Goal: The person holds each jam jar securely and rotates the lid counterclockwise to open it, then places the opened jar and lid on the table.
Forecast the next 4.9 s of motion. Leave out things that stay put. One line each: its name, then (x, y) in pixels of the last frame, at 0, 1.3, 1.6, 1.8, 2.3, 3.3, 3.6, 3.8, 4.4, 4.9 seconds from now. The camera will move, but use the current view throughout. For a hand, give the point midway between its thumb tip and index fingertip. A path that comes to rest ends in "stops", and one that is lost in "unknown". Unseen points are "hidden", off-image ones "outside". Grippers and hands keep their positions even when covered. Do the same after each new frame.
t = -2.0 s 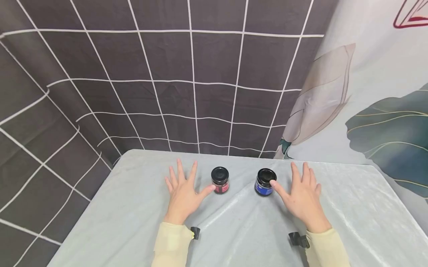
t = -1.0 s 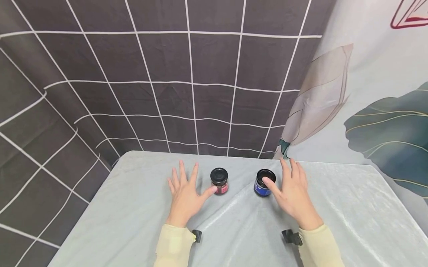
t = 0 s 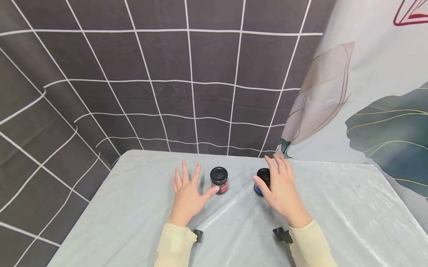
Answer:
right hand: (263, 167) (247, 169) (243, 169) (240, 170) (236, 170) (229, 171) (225, 172) (223, 173) (219, 175) (217, 176)

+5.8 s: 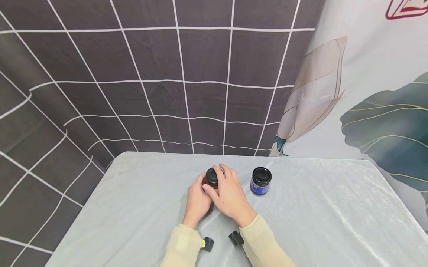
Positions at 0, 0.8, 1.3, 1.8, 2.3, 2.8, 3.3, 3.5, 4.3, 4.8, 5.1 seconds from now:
right hand: (212, 177) (213, 174) (216, 173) (219, 171) stops

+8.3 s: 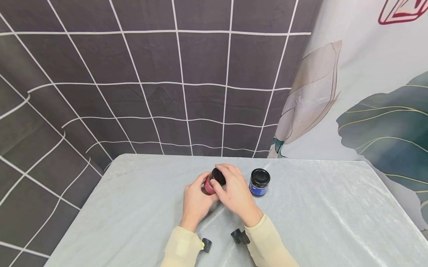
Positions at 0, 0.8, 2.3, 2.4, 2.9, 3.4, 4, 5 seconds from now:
right hand: (216, 174) (217, 173) (218, 171) (218, 171) (219, 171) (221, 169) (223, 168) (225, 169)

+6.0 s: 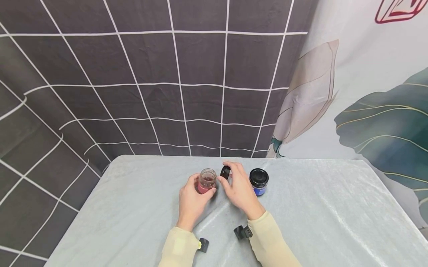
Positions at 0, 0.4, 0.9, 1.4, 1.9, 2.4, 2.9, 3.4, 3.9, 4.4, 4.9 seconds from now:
black jar lid with white lining: (225, 174) (225, 175) (225, 176) (225, 176) (224, 177) (224, 178) (223, 179) (223, 180) stops
right hand: (224, 171) (223, 172) (223, 173) (223, 175) (222, 176) (223, 177) (223, 178) (222, 179) stops

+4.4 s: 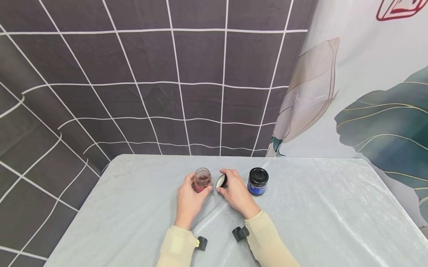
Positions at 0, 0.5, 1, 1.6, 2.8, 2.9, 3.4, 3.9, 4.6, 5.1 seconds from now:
right hand: (221, 180) (221, 181) (224, 182) (225, 183) (224, 185) (223, 185) (224, 182) (227, 177) (228, 175) (230, 173)

